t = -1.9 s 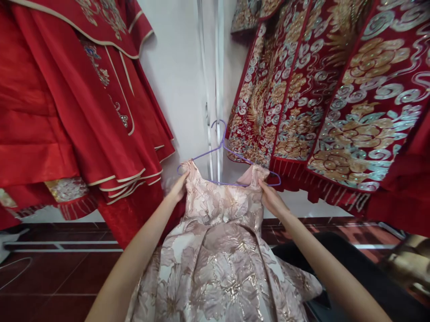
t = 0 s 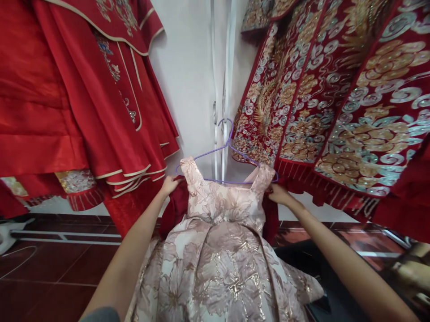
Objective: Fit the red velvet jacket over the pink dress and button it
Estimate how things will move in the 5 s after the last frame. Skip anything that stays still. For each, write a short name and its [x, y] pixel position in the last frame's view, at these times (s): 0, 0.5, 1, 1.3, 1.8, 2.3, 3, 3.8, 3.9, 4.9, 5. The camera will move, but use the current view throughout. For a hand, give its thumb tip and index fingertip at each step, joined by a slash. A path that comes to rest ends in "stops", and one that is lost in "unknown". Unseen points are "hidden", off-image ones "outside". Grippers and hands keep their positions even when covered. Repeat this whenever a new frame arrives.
red velvet jacket: [176, 206] [176, 198] [181, 191] [182, 192] [226, 170] [226, 171] [228, 172] [230, 173] [230, 172] [226, 177] [225, 178]
left hand: [183, 180]/[181, 180] [186, 167]/[185, 168] [191, 158]/[190, 156] [193, 157]/[192, 158] [178, 145]/[177, 148] [171, 150]/[172, 157] [188, 171]/[184, 174] [198, 173]/[196, 178] [199, 174]/[196, 179] [218, 193]/[218, 191] [221, 190]/[221, 188]

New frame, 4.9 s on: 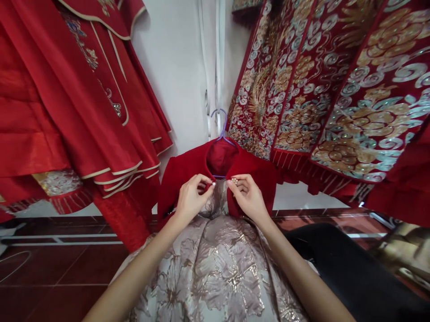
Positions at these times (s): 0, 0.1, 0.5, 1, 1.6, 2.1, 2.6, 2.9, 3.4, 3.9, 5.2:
left hand: [213, 187]/[212, 185] [215, 184]/[216, 182] [220, 184]/[220, 181] [225, 185]/[223, 179] [222, 184]/[223, 181] [219, 183]/[221, 181] [219, 186]/[221, 183] [218, 185]/[222, 183] [217, 183]/[222, 182] [219, 184]/[223, 183] [218, 184]/[217, 179]
right hand: [229, 184]/[234, 180] [228, 185]/[230, 182] [226, 183]/[227, 179] [228, 181]/[227, 177] [227, 180]/[225, 176] [226, 183]/[224, 178] [226, 186]/[224, 177] [226, 185]/[224, 179] [226, 184]/[221, 180] [222, 183]/[224, 173] [237, 189]/[240, 185]

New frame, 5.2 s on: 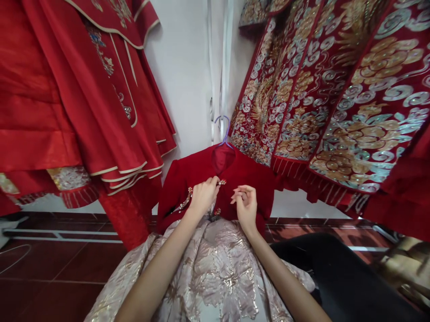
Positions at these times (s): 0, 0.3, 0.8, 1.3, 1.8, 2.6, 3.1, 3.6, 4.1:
left hand: [219, 187]/[218, 183] [221, 184]/[220, 183] [201, 202]/[200, 209] [220, 197]/[219, 199] [211, 201]/[209, 197] [201, 198]/[197, 193] [197, 196]/[197, 192] [190, 202]/[193, 200] [196, 223]/[192, 216]
right hand: [237, 194]/[241, 190] [229, 198]/[231, 193] [215, 217]/[220, 206] [241, 205]/[243, 203] [213, 209]/[218, 206] [205, 195]/[206, 193] [204, 195]/[201, 191] [217, 200]/[212, 196] [227, 216]/[223, 210]

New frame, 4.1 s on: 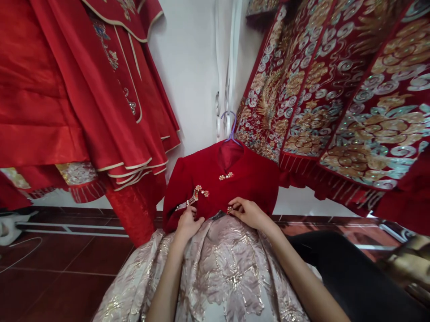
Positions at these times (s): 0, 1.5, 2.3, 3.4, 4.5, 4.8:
left hand: [202, 218]/[197, 211] [214, 208]/[205, 201] [215, 208]/[208, 195] [216, 213]/[215, 209] [215, 213]/[211, 209] [208, 196]/[205, 191]
right hand: [233, 212]/[229, 206] [219, 205]/[217, 202] [220, 205]/[218, 201] [225, 210]/[222, 204] [220, 213]/[217, 209] [230, 213]/[225, 210]

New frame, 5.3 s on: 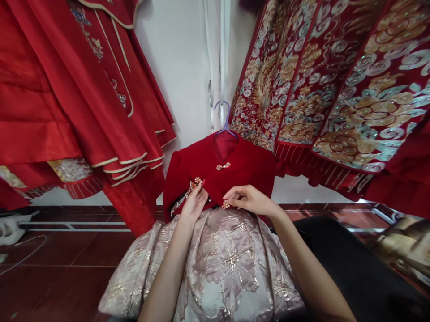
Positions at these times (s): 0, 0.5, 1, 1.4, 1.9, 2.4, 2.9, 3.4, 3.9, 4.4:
pink brocade dress: [219, 255] [219, 255] [219, 255] [219, 255] [219, 255] [219, 255] [219, 255] [219, 255] [222, 238] [219, 238]
red velvet jacket: [220, 174] [220, 173] [226, 176] [227, 176] [228, 176] [226, 177] [225, 174] [224, 153] [227, 156] [172, 188]
left hand: [200, 185]/[202, 184] [201, 183]/[201, 185] [226, 171]/[227, 167] [229, 170]/[226, 170] [227, 171]/[228, 171] [224, 168]/[227, 169] [222, 161]/[221, 157] [201, 157]/[193, 143] [198, 147]/[191, 152] unknown
right hand: [228, 202]/[224, 200] [225, 204]/[221, 203] [251, 212]/[245, 212] [254, 198]/[244, 196] [255, 196]/[245, 193] [240, 171]/[237, 167] [237, 154]/[233, 149] [240, 162]/[255, 152] [251, 157]/[265, 161] [262, 165]/[264, 167]

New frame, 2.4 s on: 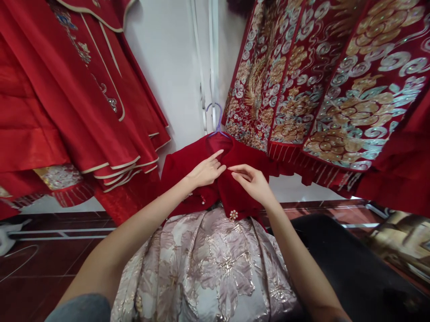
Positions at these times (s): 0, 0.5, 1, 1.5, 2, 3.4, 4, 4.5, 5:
pink brocade dress: [211, 255] [211, 255] [211, 255] [214, 243] stops
red velvet jacket: [220, 179] [216, 177] [213, 155] [215, 159] [161, 195] stops
left hand: [219, 170]/[222, 171] [216, 164]/[215, 160] [195, 160]/[187, 146] [192, 150]/[185, 155] unknown
right hand: [233, 174]/[230, 170] [230, 156]/[226, 151] [234, 164]/[249, 153] [245, 159]/[259, 162] [256, 166]/[258, 168] [268, 195]/[257, 190] [295, 179]/[292, 171] [291, 181]/[292, 169] [265, 159]/[261, 154]

